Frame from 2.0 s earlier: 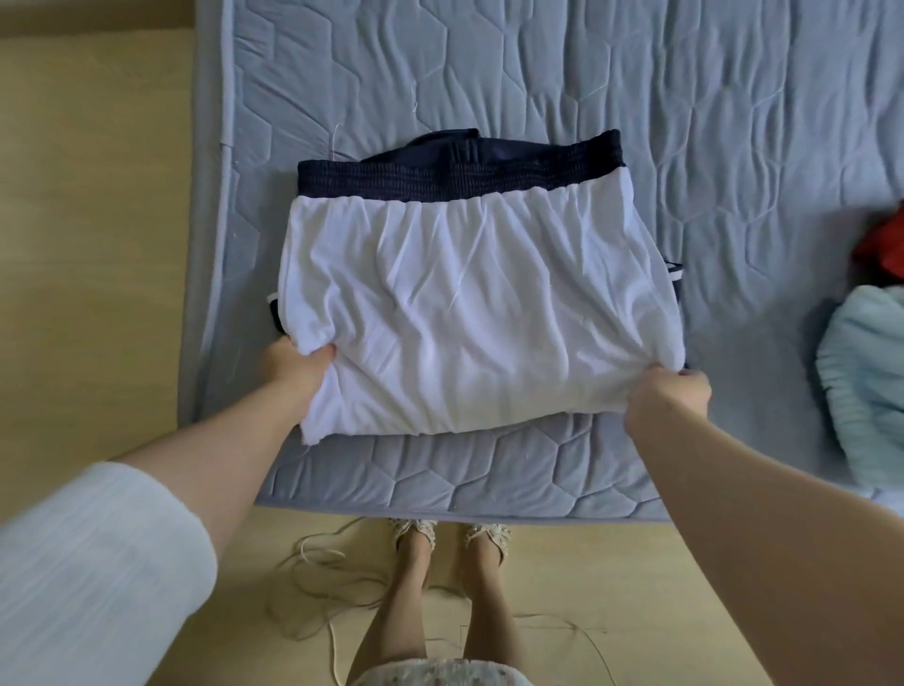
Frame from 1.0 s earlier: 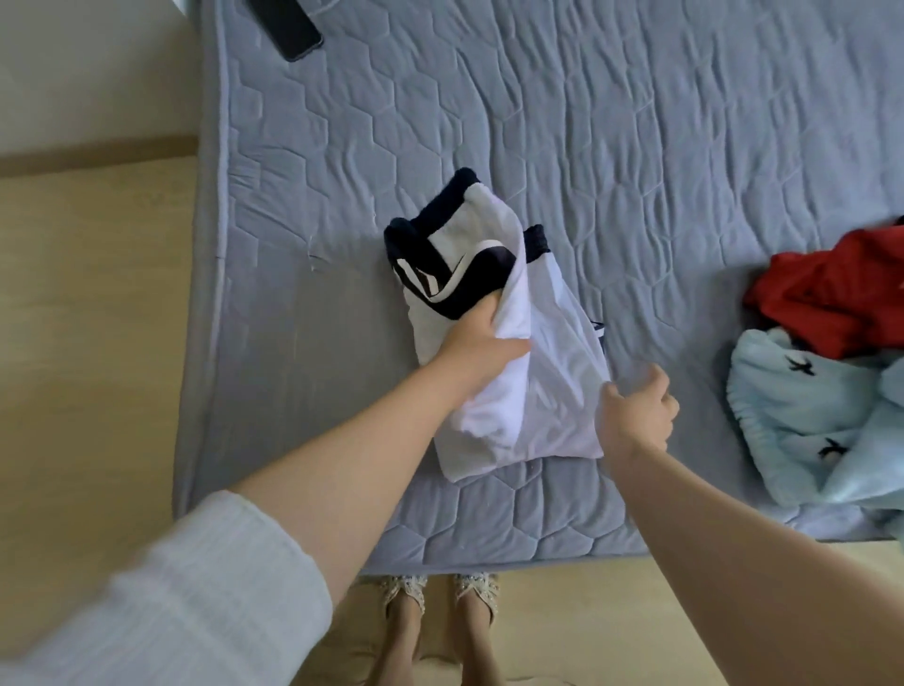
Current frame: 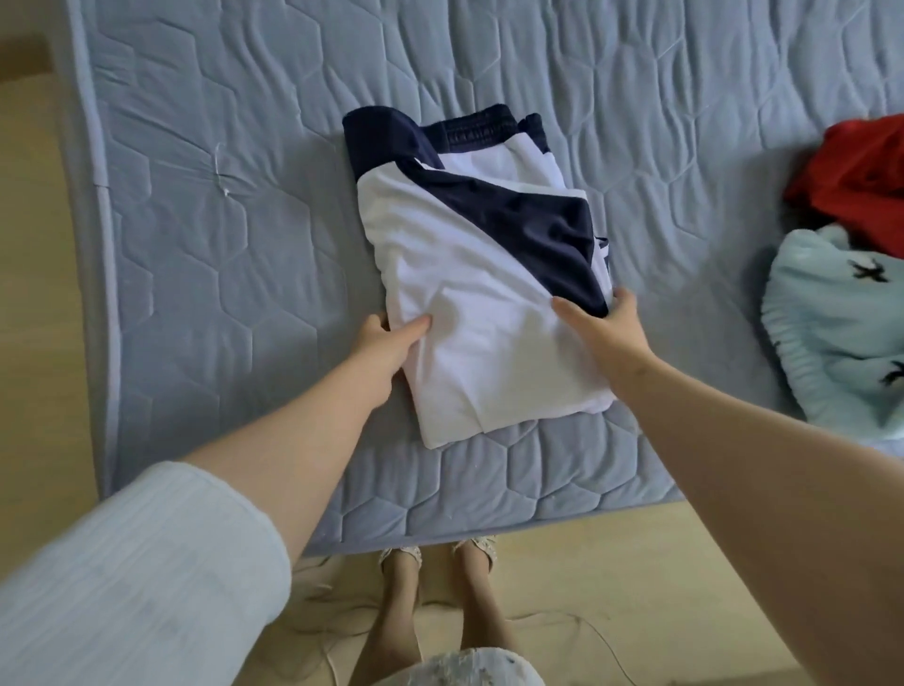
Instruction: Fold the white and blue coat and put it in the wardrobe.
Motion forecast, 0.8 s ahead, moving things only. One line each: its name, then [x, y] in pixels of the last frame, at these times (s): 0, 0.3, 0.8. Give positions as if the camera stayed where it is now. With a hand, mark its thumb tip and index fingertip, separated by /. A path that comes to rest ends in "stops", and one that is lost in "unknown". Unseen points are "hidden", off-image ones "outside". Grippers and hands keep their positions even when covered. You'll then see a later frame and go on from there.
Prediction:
white and blue coat: [487, 283] [477, 287] [169, 250]
left hand: [430, 314]/[403, 316] [420, 320]/[425, 331] outside/[30, 252]
right hand: [553, 299]/[599, 289] [533, 318]/[540, 330] [306, 180]/[286, 229]

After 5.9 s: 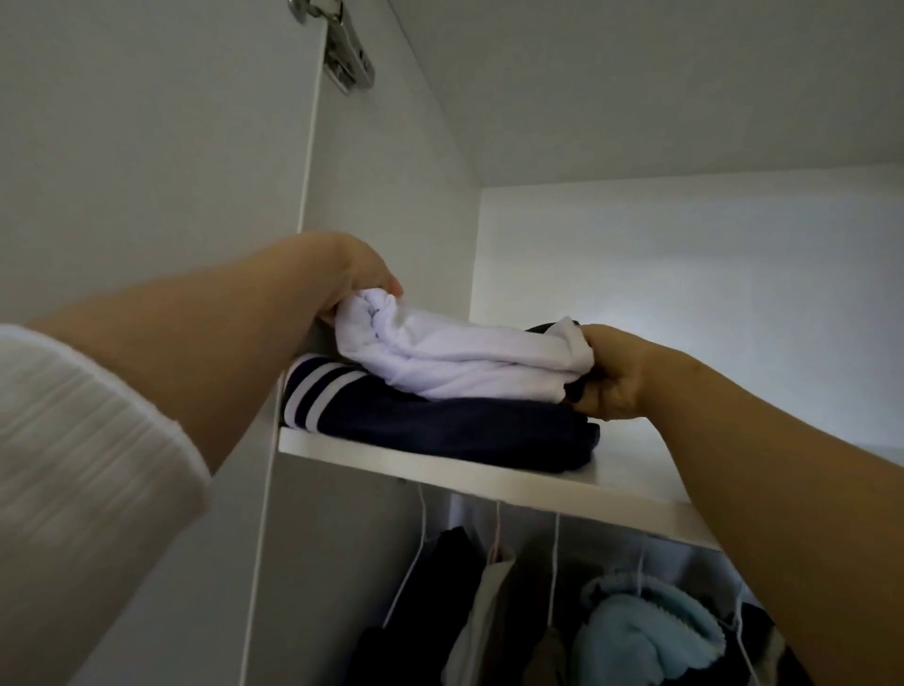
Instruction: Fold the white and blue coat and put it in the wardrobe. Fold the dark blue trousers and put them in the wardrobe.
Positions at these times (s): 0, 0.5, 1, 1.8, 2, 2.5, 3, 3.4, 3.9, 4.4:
white and blue coat: [466, 354] [465, 356] [463, 360] [457, 377] [455, 378] [454, 379] [416, 402] [416, 402] hidden hidden

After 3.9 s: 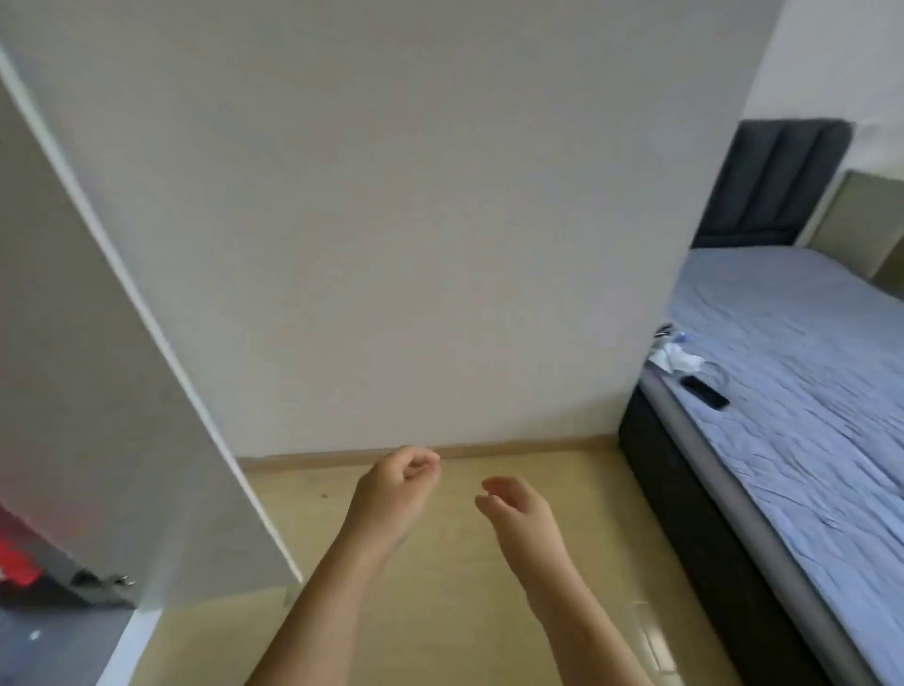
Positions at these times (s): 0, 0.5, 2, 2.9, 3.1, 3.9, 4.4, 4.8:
left hand: [436, 457]/[444, 456] outside outside outside outside outside outside outside
right hand: [475, 498]/[473, 482] outside outside outside outside outside outside outside

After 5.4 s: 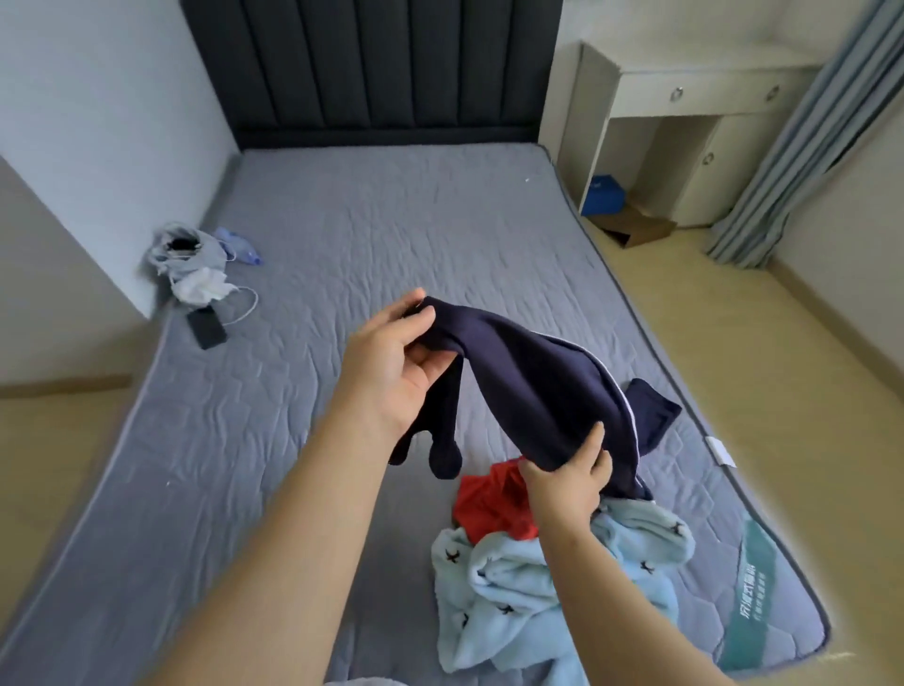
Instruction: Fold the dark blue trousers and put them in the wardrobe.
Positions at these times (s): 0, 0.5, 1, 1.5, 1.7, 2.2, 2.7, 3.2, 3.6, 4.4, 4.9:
dark blue trousers with white stripes: [537, 389] [392, 427] [441, 479] [446, 430] [450, 409] [425, 401] [463, 448] [406, 398] [366, 345] [325, 155] outside
left hand: [435, 313]/[431, 293] [277, 286]/[281, 268] [338, 396]/[318, 343] [388, 342]/[397, 344] [379, 305]/[401, 305] [342, 279]/[340, 290] [453, 326]/[429, 240] [379, 188]/[349, 164] [227, 198]/[281, 88] outside unknown
right hand: [527, 458]/[596, 420] [480, 402]/[494, 377] [427, 331]/[433, 359] [456, 326]/[448, 319] [493, 341]/[481, 352] [472, 365]/[471, 356] [416, 348]/[441, 315] [404, 298]/[414, 307] [386, 188]/[377, 179] outside unknown

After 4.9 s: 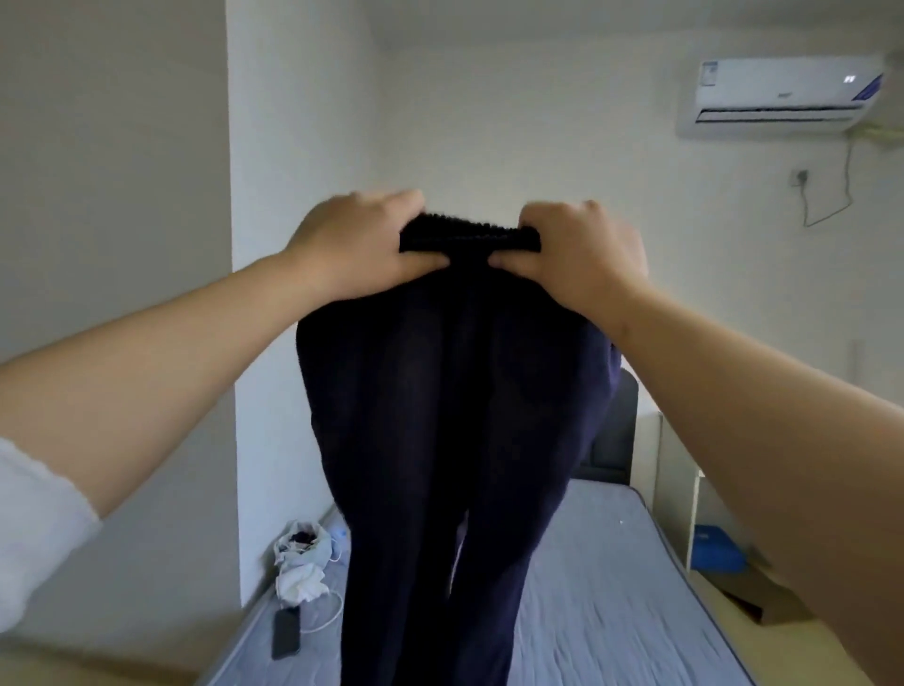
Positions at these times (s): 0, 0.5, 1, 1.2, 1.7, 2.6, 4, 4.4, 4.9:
dark blue trousers with white stripes: [452, 453] outside outside outside outside outside [396, 505] [409, 586] [378, 407]
left hand: [447, 249]/[407, 225] [429, 632]/[430, 584] outside outside [466, 678]/[459, 685] [417, 589]/[434, 546] [333, 287]/[348, 310] [357, 461]/[347, 469] [321, 265]/[317, 256]
right hand: [486, 247]/[528, 242] [481, 608]/[526, 590] outside outside [499, 685]/outside [483, 604]/[490, 541] [478, 279]/[441, 302] [442, 448]/[445, 459] [440, 269]/[432, 262]

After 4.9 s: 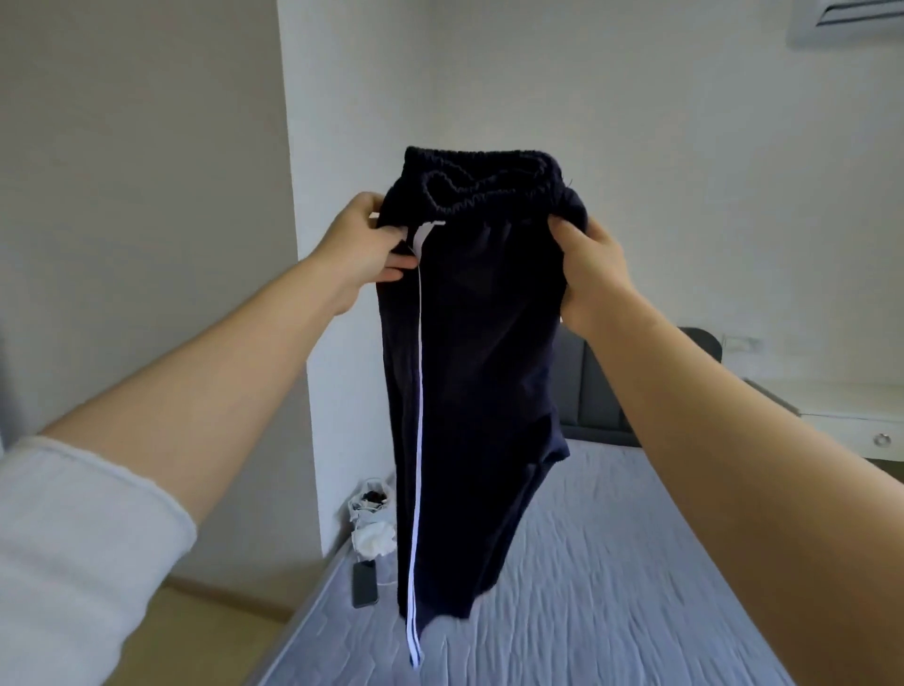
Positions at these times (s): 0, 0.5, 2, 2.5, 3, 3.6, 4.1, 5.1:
dark blue trousers with white stripes: [473, 382] outside outside outside outside outside outside outside
left hand: [404, 220]/[399, 209] [412, 676]/[411, 618] outside outside outside outside outside outside
right hand: [544, 217]/[537, 208] [587, 597]/[568, 598] outside outside outside outside outside outside

